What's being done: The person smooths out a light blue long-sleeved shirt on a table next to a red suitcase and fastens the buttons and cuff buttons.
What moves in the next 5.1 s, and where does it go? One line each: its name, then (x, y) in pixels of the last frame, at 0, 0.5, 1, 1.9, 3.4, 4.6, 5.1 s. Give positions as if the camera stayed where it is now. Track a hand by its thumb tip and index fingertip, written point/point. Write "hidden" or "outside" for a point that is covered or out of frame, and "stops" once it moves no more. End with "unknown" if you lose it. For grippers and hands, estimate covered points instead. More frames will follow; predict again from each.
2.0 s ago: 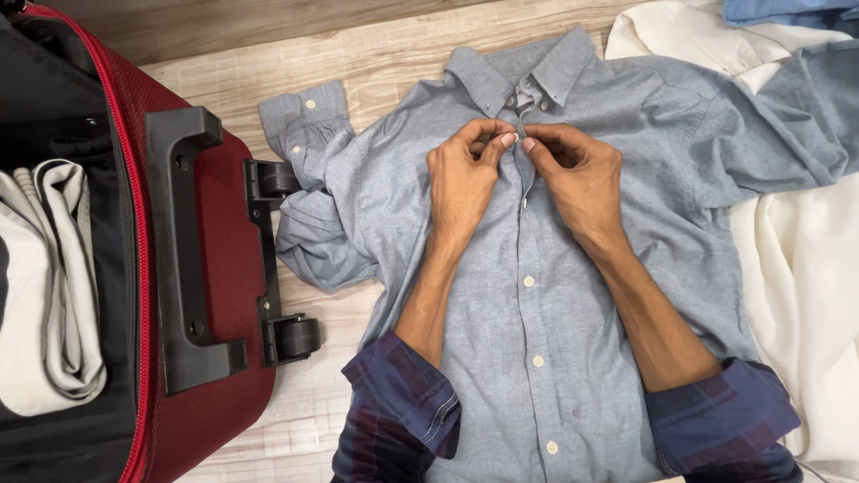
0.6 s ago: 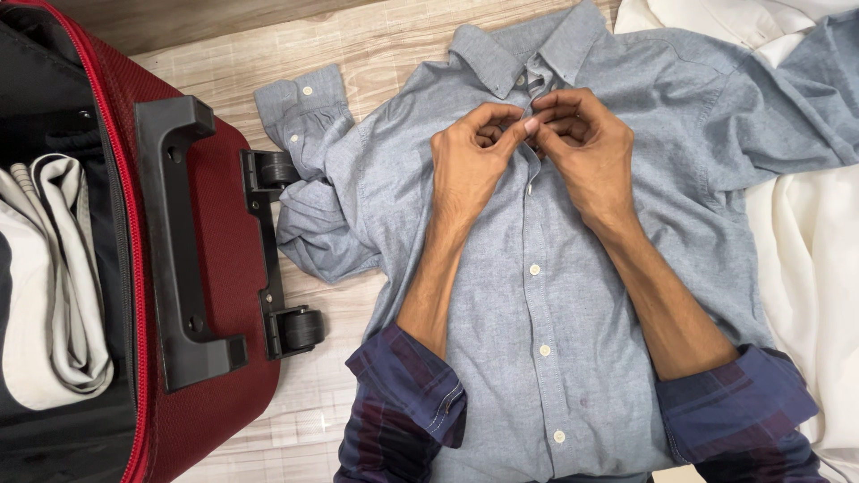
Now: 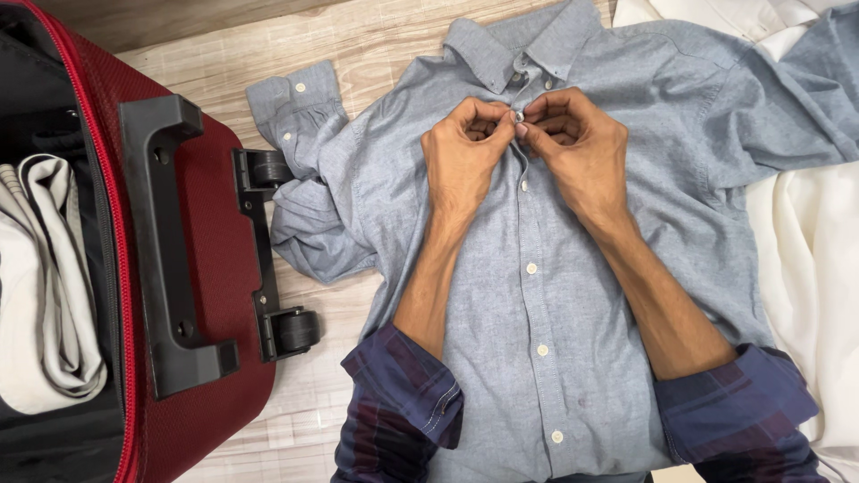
light blue long-sleeved shirt: (532, 256) (531, 258) (531, 258) (532, 259) (528, 279) (531, 292) (533, 296)
left hand: (513, 115)/(508, 115) (517, 118)/(509, 93) (522, 122)/(521, 109) (510, 116)/(493, 93) (510, 96)/(507, 79) (492, 104)/(481, 102) (499, 119)/(492, 117)
right hand: (520, 126)/(530, 109) (528, 125)/(532, 117) (524, 129)/(535, 126) (538, 119)/(533, 112) (545, 90)/(543, 86) (531, 126)/(530, 131) (519, 127)/(523, 133)

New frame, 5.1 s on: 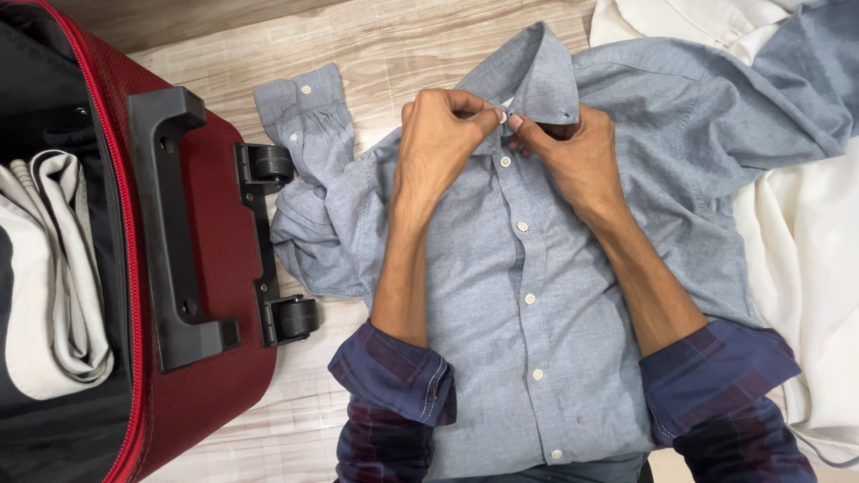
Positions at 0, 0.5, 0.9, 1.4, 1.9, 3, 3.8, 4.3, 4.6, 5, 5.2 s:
left hand: (495, 113)/(488, 111) (499, 113)/(487, 105) (496, 111)/(484, 108) (505, 114)/(500, 106) (510, 113)/(507, 101) (430, 114)/(426, 76) (405, 123)/(395, 98) (414, 119)/(432, 92) (414, 104)/(425, 69) (449, 148)/(415, 84) (444, 169)/(418, 85)
right hand: (514, 121)/(518, 127) (512, 127)/(518, 126) (517, 126)/(515, 125) (520, 125)/(517, 125) (526, 113)/(518, 119) (550, 102)/(533, 92) (580, 112)/(579, 83) (534, 141)/(520, 117) (495, 176)/(484, 131) (581, 104)/(611, 52) (583, 107)/(623, 48)

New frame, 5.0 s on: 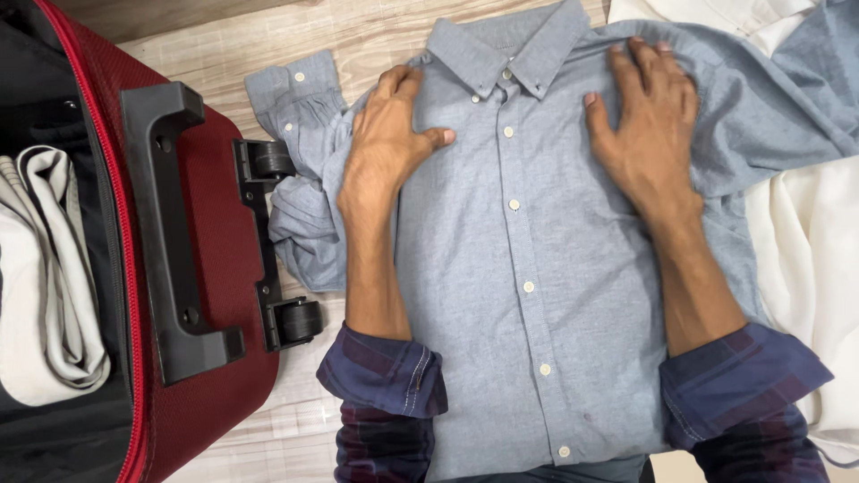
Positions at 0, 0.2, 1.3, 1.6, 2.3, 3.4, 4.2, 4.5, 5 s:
light blue long-sleeved shirt: (528, 270) (531, 268) (559, 243) (558, 237) (571, 221) (567, 231) (585, 252) (578, 246) (583, 245)
left hand: (454, 144)/(420, 78) (448, 165)/(423, 79) (381, 73)/(365, 39) (345, 38)/(326, 9) (398, 132)/(375, 123) (336, 127)/(310, 108) (517, 129)/(538, 96) (527, 192)/(528, 142) (570, 111)/(549, 133)
right hand: (589, 101)/(620, 48) (591, 104)/(632, 45) (566, 128)/(564, 69) (577, 113)/(576, 59) (602, 98)/(601, 52) (610, 94)/(612, 52) (705, 86)/(607, 67) (583, 198)/(571, 138) (606, 112)/(598, 97)

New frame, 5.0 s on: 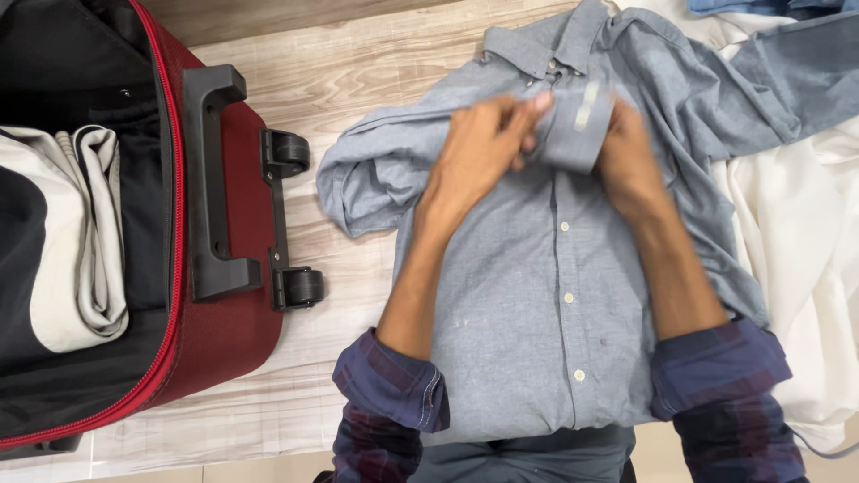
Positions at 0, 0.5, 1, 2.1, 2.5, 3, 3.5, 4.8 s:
left hand: (543, 101)/(528, 125) (553, 176)/(558, 146) (538, 195)/(555, 153) (538, 195)/(551, 157) (538, 193)/(551, 159) (506, 128)/(551, 128) (537, 146)/(534, 130) (535, 155)/(497, 123)
right hand: (574, 110)/(568, 100) (562, 124)/(569, 112) (587, 183)/(572, 148) (582, 170)/(577, 157) (576, 186)/(573, 167) (584, 137)/(588, 126) (571, 136)/(573, 126) (548, 152)/(546, 142)

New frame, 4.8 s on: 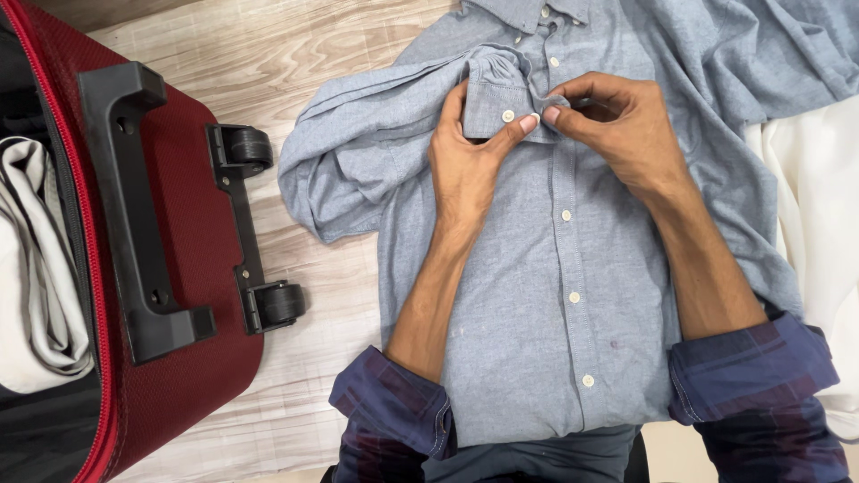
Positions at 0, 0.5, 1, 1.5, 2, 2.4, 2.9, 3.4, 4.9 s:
left hand: (534, 121)/(486, 79) (531, 119)/(473, 68) (528, 119)/(479, 67) (524, 123)/(479, 69) (533, 124)/(486, 79) (526, 123)/(486, 76) (535, 120)/(501, 82) (527, 120)/(495, 84) (542, 139)/(545, 97)
right hand: (550, 114)/(548, 100) (544, 120)/(544, 106) (549, 116)/(545, 105) (554, 120)/(543, 117) (540, 124)/(549, 113) (545, 121)/(549, 114) (548, 111)/(552, 104) (552, 104)/(544, 106) (810, 48)/(833, 24)

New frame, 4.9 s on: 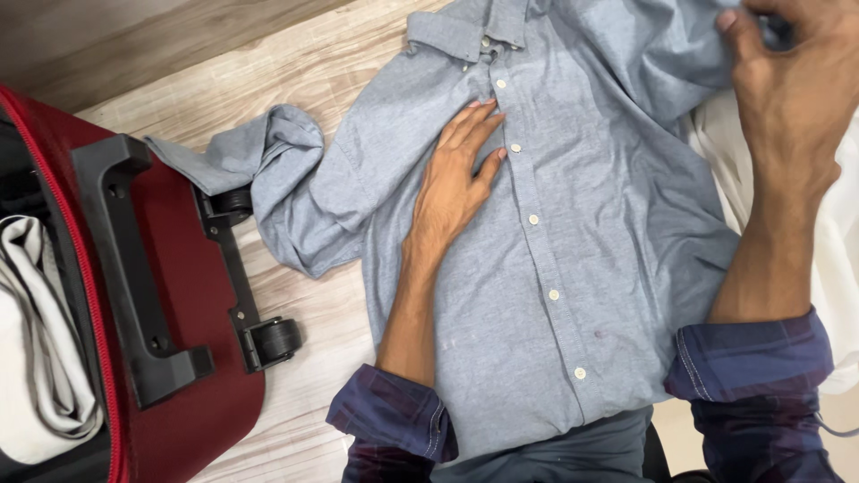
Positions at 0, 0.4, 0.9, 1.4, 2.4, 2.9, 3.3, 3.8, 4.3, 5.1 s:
light blue long-sleeved shirt: (534, 219) (526, 222) (535, 225) (524, 226) (516, 228) (518, 228) (518, 230) (521, 231) stops
left hand: (505, 153)/(502, 115) (487, 145)/(498, 128) (464, 142)/(480, 129) (450, 128)/(460, 94) (437, 131)/(440, 101) (465, 142)/(466, 132) (411, 118)/(432, 109) (430, 116)/(426, 98) (421, 126)/(375, 88) (420, 130)/(410, 117)
right hand: (725, 48)/(740, 26) (498, 129)/(481, 108) (728, 199)/(752, 148) (706, 228)/(707, 222) (471, 155)/(462, 91) (458, 151)/(478, 74) (520, 94)/(522, 88) (454, 172)/(452, 131) (464, 144)/(462, 129) (462, 151)/(461, 137)

